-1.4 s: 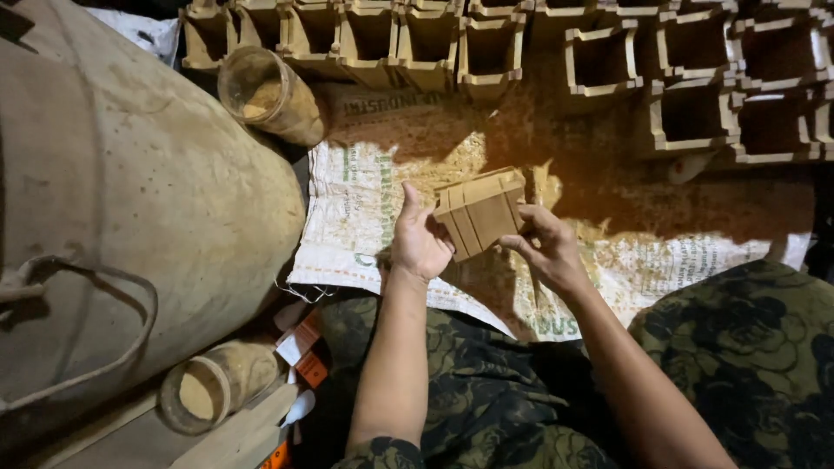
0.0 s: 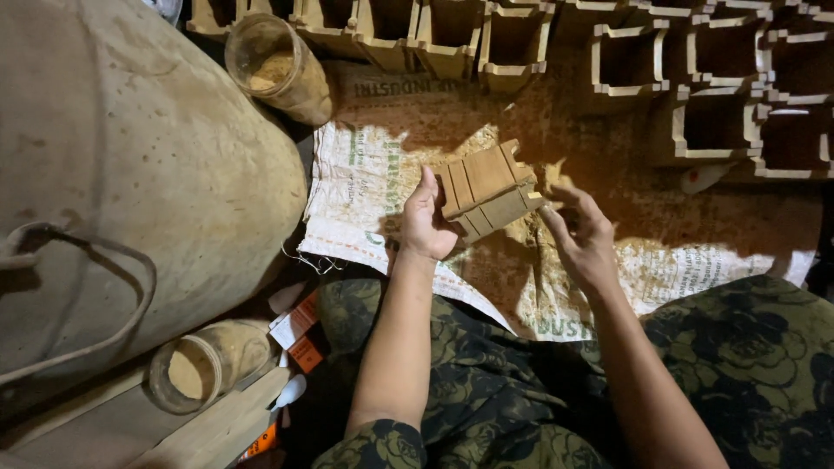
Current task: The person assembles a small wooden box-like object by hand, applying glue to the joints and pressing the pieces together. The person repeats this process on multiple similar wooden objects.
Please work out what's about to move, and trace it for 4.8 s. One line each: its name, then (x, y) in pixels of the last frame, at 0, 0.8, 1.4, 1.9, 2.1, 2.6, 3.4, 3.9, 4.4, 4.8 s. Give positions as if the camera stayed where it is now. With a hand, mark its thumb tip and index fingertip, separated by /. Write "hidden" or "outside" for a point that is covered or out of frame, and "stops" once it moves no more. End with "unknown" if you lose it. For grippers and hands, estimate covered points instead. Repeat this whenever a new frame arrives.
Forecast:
small grooved wooden box: (486, 190) (497, 199) (499, 200) (502, 200) (500, 197) (486, 179) (495, 185) (502, 190) (507, 193) (509, 194)
left hand: (428, 162)/(463, 159) (435, 167)/(466, 168) (419, 165)/(469, 172) (422, 162)/(473, 172) (416, 169)/(465, 179) (476, 190)/(479, 198) (460, 172)/(480, 163) (468, 183)/(480, 173) (477, 190)/(491, 182) (477, 186)/(496, 190)
right hand: (544, 211)/(553, 188) (556, 179)/(568, 151) (578, 173)/(565, 156) (569, 179)/(560, 164) (524, 214)/(536, 210) (537, 188)/(538, 166) (559, 209)/(560, 208) (545, 212)/(560, 197) (546, 213)/(556, 204) (551, 218)/(563, 203)

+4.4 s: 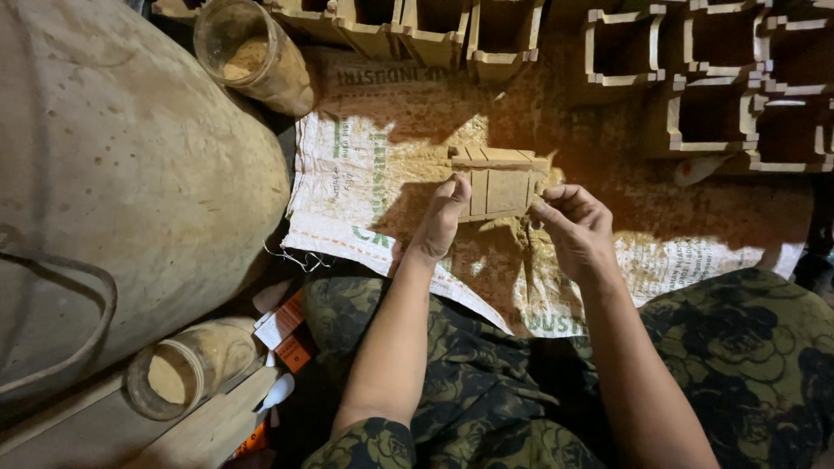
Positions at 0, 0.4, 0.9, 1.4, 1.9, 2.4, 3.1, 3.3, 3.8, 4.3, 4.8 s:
small grooved wooden box: (498, 184) (500, 184) (501, 185) (498, 183) (497, 185) (511, 194) (517, 194) (516, 193) (521, 195) (508, 187) (515, 190)
left hand: (467, 180)/(482, 172) (467, 176)/(487, 180) (468, 180)/(484, 193) (462, 175)/(474, 172) (468, 179)/(478, 174) (483, 200)/(491, 196) (487, 199)/(495, 207) (485, 195)/(496, 205) (491, 204)/(501, 212) (477, 174)/(479, 171) (485, 178)/(491, 169)
right hand: (537, 204)/(548, 195) (542, 209)/(555, 194) (535, 213)/(553, 197) (552, 228)/(561, 205) (561, 248)/(560, 239) (536, 223)/(548, 216) (537, 218)/(560, 206) (543, 214)/(561, 204) (521, 229)/(561, 202) (571, 242)/(572, 233) (559, 218)/(561, 216)

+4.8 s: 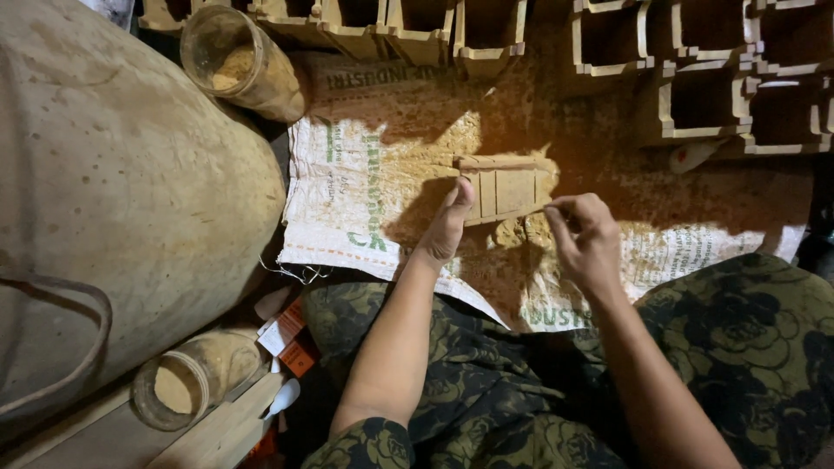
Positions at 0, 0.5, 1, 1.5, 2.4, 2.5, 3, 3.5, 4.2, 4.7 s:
left hand: (471, 179)/(479, 168) (482, 197)/(480, 185) (502, 181)/(506, 166) (450, 172)/(463, 159) (484, 190)/(481, 180) (484, 193)/(482, 183) (484, 193)/(479, 186) (487, 200)/(491, 195) (450, 183)/(472, 167) (477, 198)/(475, 187)
right hand: (549, 214)/(552, 212) (526, 212)/(551, 196) (536, 212)/(560, 178) (539, 248)/(541, 235) (532, 211)/(557, 195) (528, 212)/(556, 192) (528, 213)/(555, 194) (511, 226)/(559, 189) (562, 246)/(561, 240) (526, 217)/(540, 219)

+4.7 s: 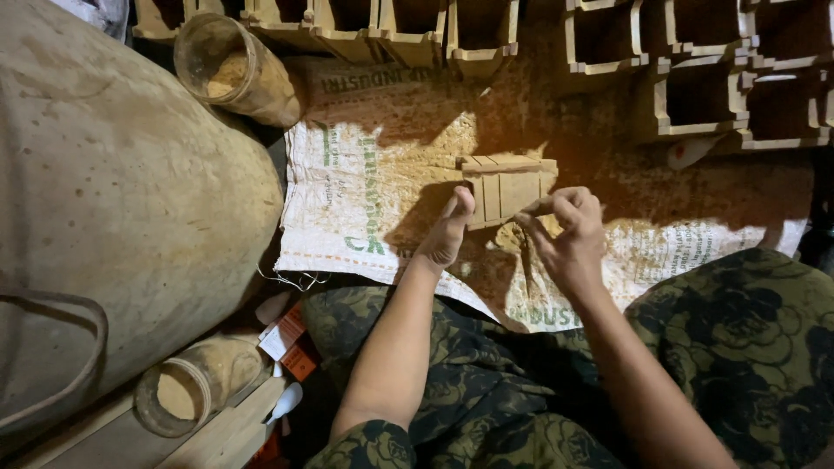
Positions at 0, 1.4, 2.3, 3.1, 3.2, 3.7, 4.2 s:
small grooved wooden box: (506, 190) (487, 180) (501, 187) (496, 186) (498, 187) (501, 183) (487, 182)
left hand: (473, 199)/(471, 187) (436, 180)/(475, 156) (468, 210)/(475, 195) (459, 181)/(464, 176) (463, 180)/(466, 174) (460, 179)/(467, 167) (438, 186)/(462, 170)
right hand: (522, 217)/(536, 218) (560, 215)/(562, 185) (510, 211)/(509, 206) (498, 236)/(498, 212) (496, 234)/(502, 208) (524, 223)/(527, 212) (550, 230)/(553, 223)

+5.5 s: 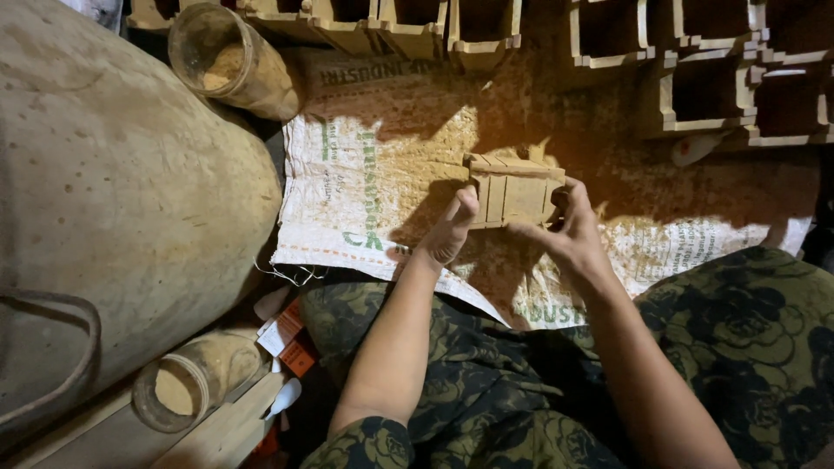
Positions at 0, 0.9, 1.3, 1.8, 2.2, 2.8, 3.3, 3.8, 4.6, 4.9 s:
small grooved wooden box: (512, 193) (513, 192) (492, 174) (500, 180) (509, 190) (514, 193) (517, 196) (483, 168) (517, 193) (522, 195)
left hand: (484, 193)/(483, 187) (484, 187)/(482, 185) (482, 171)/(492, 150) (442, 165)/(478, 159) (465, 168)/(484, 169) (471, 190)/(483, 180) (473, 197)/(482, 186) (432, 166)/(468, 143) (471, 176)/(494, 168) (477, 192)/(500, 190)
right hand: (498, 228)/(544, 177) (498, 223)/(547, 189) (562, 217)/(575, 188) (556, 237)/(555, 231) (524, 221)/(526, 218) (498, 221)/(526, 201) (499, 226)/(528, 196) (573, 230)/(573, 224) (500, 230)/(504, 227) (499, 230)/(511, 216)

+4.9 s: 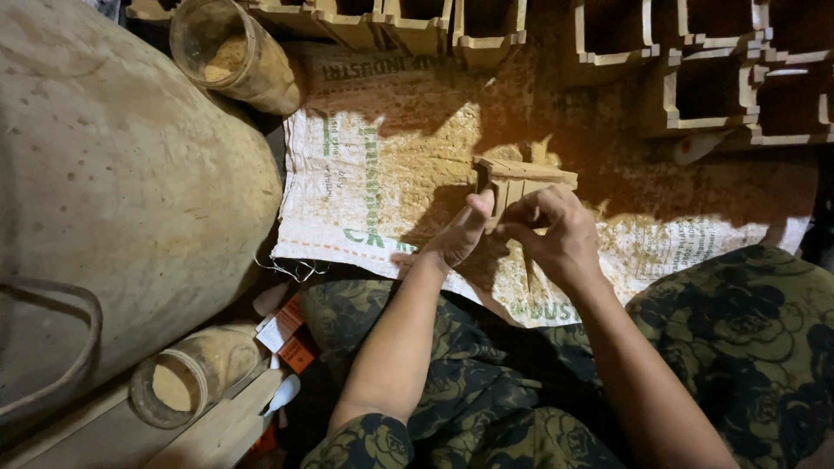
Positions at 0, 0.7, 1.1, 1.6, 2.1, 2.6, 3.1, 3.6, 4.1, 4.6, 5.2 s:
small grooved wooden box: (524, 194) (521, 198) (519, 197) (506, 186) (506, 187) (514, 190) (519, 196) (517, 194) (519, 195) (518, 193) (503, 183)
left hand: (479, 191)/(502, 189) (475, 191)/(494, 181) (460, 186)/(488, 180) (448, 176)/(476, 173) (446, 180)/(476, 167) (473, 195)/(482, 181) (480, 200)/(492, 189) (482, 200)/(488, 186) (489, 202)/(492, 190) (482, 199)/(490, 184) (440, 186)/(469, 166)
right hand: (501, 228)/(513, 215) (507, 212)/(522, 206) (498, 224)/(517, 206) (575, 236)/(573, 231) (577, 215)/(578, 217) (565, 213)/(576, 199) (537, 223)/(559, 199) (525, 229)/(557, 194) (512, 219)/(559, 191) (511, 227)/(571, 173) (560, 234)/(563, 223)

